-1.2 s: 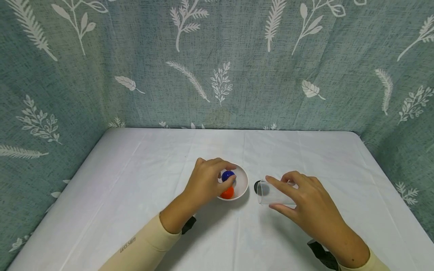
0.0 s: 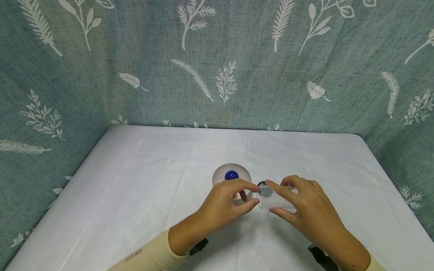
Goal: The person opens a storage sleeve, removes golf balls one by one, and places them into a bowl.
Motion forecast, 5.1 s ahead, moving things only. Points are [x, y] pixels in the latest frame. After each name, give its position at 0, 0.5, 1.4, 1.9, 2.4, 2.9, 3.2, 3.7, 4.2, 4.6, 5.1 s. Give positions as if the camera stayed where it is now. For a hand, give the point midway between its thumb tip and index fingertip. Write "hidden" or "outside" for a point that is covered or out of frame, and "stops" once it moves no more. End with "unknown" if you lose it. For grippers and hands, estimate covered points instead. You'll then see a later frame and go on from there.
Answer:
clear plastic storage sleeve: [281, 199] [282, 199] [283, 200] [283, 199] [283, 199] [283, 199] [283, 199] [283, 198] [282, 194] [284, 193] [285, 190]
orange golf ball: hidden hidden [269, 198] [269, 197] [267, 197] [266, 197] [264, 197] [262, 196] [256, 192] [250, 184] [243, 181]
left hand: [254, 196] [256, 198] [257, 198] [257, 198] [257, 197] [257, 197] [256, 198] [254, 197] [250, 192] [244, 185] [239, 182]
right hand: [261, 197] [264, 197] [263, 198] [265, 198] [266, 198] [266, 197] [266, 198] [265, 197] [265, 194] [267, 190] [267, 187]

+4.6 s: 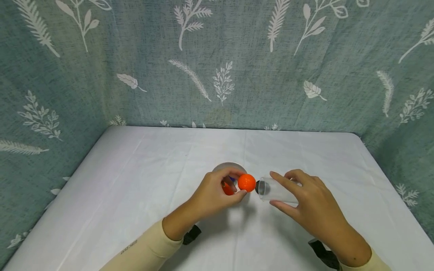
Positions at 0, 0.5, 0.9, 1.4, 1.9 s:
clear plastic storage sleeve: [280, 190] [281, 188] [283, 185] [282, 185] [285, 173]
orange golf ball: [247, 183] [240, 180] [240, 184] stops
left hand: [240, 184] [237, 181] [233, 185] [232, 185] [228, 177]
right hand: [263, 188] [263, 186] [268, 183] [267, 182] [275, 169]

